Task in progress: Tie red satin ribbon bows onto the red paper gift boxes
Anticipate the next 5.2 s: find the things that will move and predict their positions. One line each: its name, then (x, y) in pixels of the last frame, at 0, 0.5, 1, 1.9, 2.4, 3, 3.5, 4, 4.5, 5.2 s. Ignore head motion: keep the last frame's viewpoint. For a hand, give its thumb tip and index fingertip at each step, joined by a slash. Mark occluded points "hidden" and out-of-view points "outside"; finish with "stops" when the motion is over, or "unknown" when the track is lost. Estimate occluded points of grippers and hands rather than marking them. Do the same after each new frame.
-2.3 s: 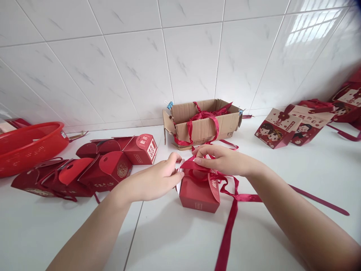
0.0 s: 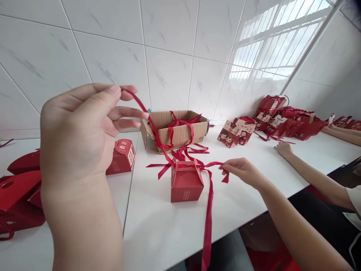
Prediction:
small red paper gift box: (187, 183) (192, 185) (186, 182) (180, 192) (181, 192) (184, 189) (184, 187) (182, 187) (184, 185) (187, 182)
red satin ribbon: (169, 158) (178, 157) (169, 148) (164, 151) (163, 149) (165, 152) (162, 150) (161, 150) (163, 149) (167, 152)
left hand: (126, 97)/(129, 95) (141, 94)/(136, 99) (139, 89)/(138, 93) (160, 99)/(149, 100) (164, 103)/(160, 94) (158, 93)/(153, 90) (150, 91)/(134, 84) (150, 87)/(143, 101) (151, 92)/(144, 110) (160, 95)/(151, 83)
right hand: (221, 166)/(220, 172) (235, 127)/(231, 135) (216, 103)/(219, 120) (196, 112)/(204, 115) (195, 114)/(203, 109) (206, 104)/(208, 106) (202, 102)/(206, 102) (203, 105)/(205, 96) (205, 105)/(206, 96) (204, 107)/(208, 101)

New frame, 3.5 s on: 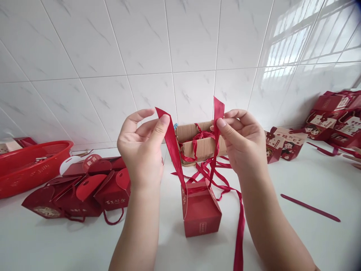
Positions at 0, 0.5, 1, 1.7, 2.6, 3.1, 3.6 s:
red satin ribbon: (179, 170) (177, 171) (179, 170) (183, 174) (195, 163) (214, 153) (210, 146)
left hand: (169, 118)/(157, 114) (167, 117)/(163, 128) (169, 121)/(163, 136) (176, 122)/(169, 112) (213, 140)/(208, 138) (213, 140)/(203, 142) (202, 151)/(208, 159)
right hand: (220, 121)/(225, 119) (220, 125)/(223, 114) (222, 125)/(223, 114) (221, 127)/(226, 120) (209, 137)/(197, 141) (212, 128)/(201, 151) (214, 127)/(197, 142)

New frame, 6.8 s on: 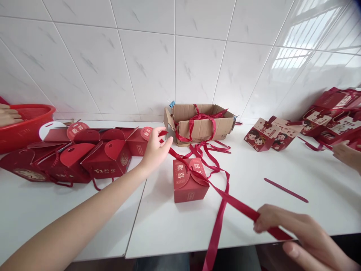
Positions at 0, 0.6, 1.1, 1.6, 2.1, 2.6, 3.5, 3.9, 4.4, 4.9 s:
small red paper gift box: (190, 181) (196, 183) (202, 184) (202, 184) (203, 180) (205, 180) (204, 182) (204, 182) (202, 182) (199, 186)
red satin ribbon: (197, 175) (196, 168) (200, 169) (200, 171) (205, 167) (209, 160) (208, 162) (209, 160) (204, 164) (207, 171)
left hand: (169, 137)/(167, 131) (190, 172)/(195, 156) (189, 164)/(193, 167) (186, 172)/(189, 177) (188, 163)/(189, 166) (210, 147)/(208, 160) (210, 150)/(209, 155) (211, 149)/(210, 155) (192, 164)/(191, 168) (205, 156)/(210, 162)
right hand: (280, 248)/(260, 239) (201, 175)/(204, 176) (207, 170)/(213, 176) (208, 168)/(213, 175) (223, 170)/(220, 177) (214, 161)/(212, 159) (209, 159)/(205, 156) (205, 163)/(209, 172) (207, 168)/(203, 174) (203, 174)/(202, 182)

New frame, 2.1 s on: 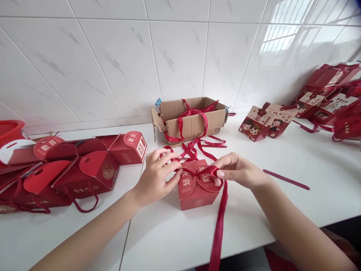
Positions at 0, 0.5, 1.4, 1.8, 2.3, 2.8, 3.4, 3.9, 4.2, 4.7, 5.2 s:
small red paper gift box: (197, 187) (198, 190) (197, 191) (197, 191) (196, 190) (192, 197) (197, 188) (198, 187) (199, 184) (199, 183) (198, 181)
red satin ribbon: (197, 172) (200, 165) (200, 166) (200, 165) (196, 169) (200, 178) (203, 160) (204, 162) (203, 161) (201, 161) (199, 161)
left hand: (178, 169)/(180, 172) (199, 151)/(199, 165) (200, 153)/(200, 158) (201, 152)/(201, 158) (183, 170)/(182, 174) (195, 161)/(202, 166) (198, 157)/(197, 158) (204, 161)/(200, 160) (205, 162)/(201, 159) (199, 161)/(201, 158) (195, 164)/(191, 163)
right hand: (217, 175)/(215, 182) (205, 166)/(204, 163) (200, 164)/(197, 159) (196, 169)/(202, 178) (198, 174)/(195, 180) (195, 181)/(194, 191) (199, 161)/(202, 174) (202, 160)/(205, 159) (202, 161)/(202, 162) (201, 164)/(200, 165) (201, 161)/(197, 164)

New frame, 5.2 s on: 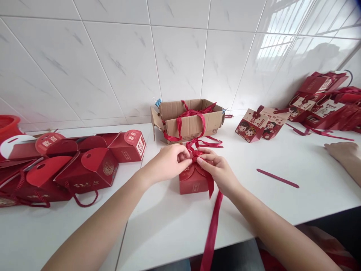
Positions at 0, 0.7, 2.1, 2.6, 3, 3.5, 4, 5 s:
red satin ribbon: (196, 158) (195, 163) (189, 167) (194, 172) (195, 168) (196, 166) (197, 167) (200, 163)
left hand: (192, 160)/(189, 160) (189, 163)/(194, 166) (185, 162)/(184, 166) (182, 160)/(183, 162) (188, 165)/(188, 164) (191, 171)/(185, 170) (190, 161)/(189, 170) (200, 158)/(189, 167)
right hand: (198, 157)/(194, 161) (204, 161)/(200, 160) (206, 161)/(188, 172) (213, 167)/(189, 175) (209, 166)/(197, 159) (208, 164)/(214, 165) (207, 160)/(207, 165) (206, 161)/(202, 159)

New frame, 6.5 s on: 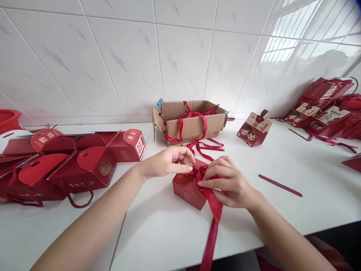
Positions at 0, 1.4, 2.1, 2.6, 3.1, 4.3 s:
red satin ribbon: (200, 175) (200, 173) (194, 165) (192, 167) (195, 176) (202, 174)
left hand: (195, 169)/(194, 166) (191, 172)/(198, 174) (194, 167)/(184, 171) (208, 203)/(202, 213) unknown
right hand: (211, 185)/(200, 187) (212, 173)/(204, 168) (198, 166)/(199, 172) (196, 167)/(197, 166) (193, 171)/(197, 172) (218, 189)/(227, 187)

